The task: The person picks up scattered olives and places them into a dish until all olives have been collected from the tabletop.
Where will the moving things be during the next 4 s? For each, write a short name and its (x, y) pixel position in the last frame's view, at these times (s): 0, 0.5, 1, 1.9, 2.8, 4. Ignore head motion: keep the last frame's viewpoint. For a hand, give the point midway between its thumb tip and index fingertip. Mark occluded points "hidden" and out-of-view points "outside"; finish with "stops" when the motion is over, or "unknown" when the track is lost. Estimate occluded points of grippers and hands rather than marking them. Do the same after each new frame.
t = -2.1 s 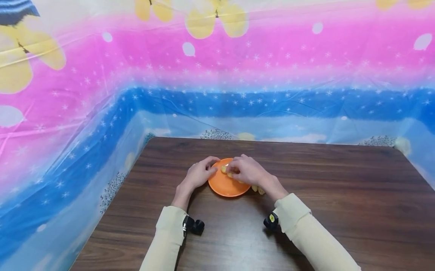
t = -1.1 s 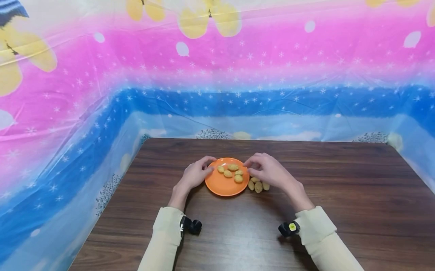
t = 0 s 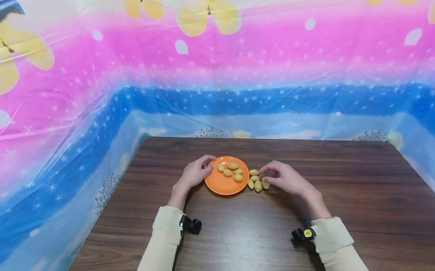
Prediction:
yellow-green olive: (266, 184) (266, 184) (266, 183) (260, 179) (239, 176) (232, 180)
right hand: (255, 174) (255, 180) (256, 180) (251, 176) (231, 175) (224, 179)

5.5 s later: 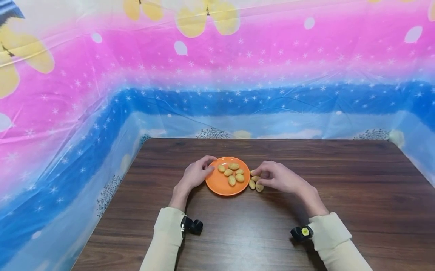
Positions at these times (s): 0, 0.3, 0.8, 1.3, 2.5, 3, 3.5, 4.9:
yellow-green olive: (260, 187) (260, 187) (260, 187) (261, 188) (247, 183) (239, 184) (235, 185) (235, 185)
right hand: (249, 176) (251, 179) (252, 183) (254, 184) (240, 181) (233, 183) (239, 178) (251, 177)

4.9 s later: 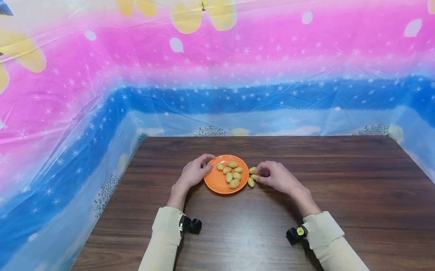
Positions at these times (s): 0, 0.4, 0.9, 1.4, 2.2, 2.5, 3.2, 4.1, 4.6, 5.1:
yellow-green olive: (255, 177) (256, 176) (252, 173) (236, 171) (214, 172) stops
right hand: (250, 175) (250, 174) (246, 172) (233, 169) (212, 171) (210, 173) (221, 165) (242, 166) (246, 168) (246, 166)

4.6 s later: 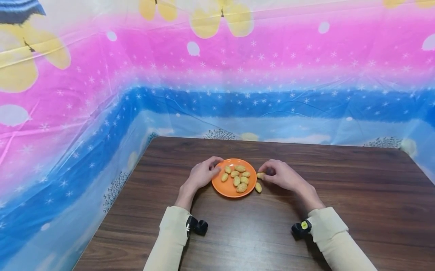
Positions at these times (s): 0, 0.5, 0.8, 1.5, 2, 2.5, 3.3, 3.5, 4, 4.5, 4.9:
yellow-green olive: (261, 175) (261, 173) (257, 171) (239, 172) (229, 174) (227, 179) stops
right hand: (254, 173) (254, 171) (250, 170) (235, 171) (225, 173) (222, 178) (226, 173) (230, 173) (240, 175) (247, 179) (250, 182)

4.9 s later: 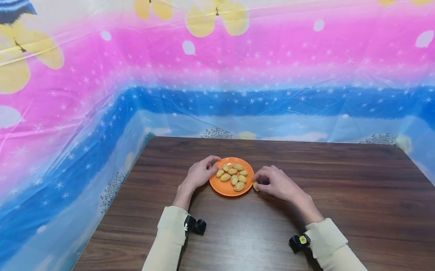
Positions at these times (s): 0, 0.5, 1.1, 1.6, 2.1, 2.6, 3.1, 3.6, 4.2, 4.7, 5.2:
yellow-green olive: (256, 186) (258, 187) (261, 187) (261, 186) (258, 183) (246, 179) (235, 179) (228, 182) (227, 186) stops
right hand: (248, 181) (250, 184) (253, 184) (253, 183) (249, 180) (240, 177) (230, 177) (221, 180) (222, 182) (235, 178) (252, 176)

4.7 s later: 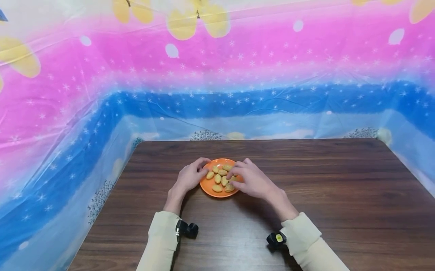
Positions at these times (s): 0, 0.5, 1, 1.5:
right hand: (224, 179) (241, 176) (254, 172) (260, 169)

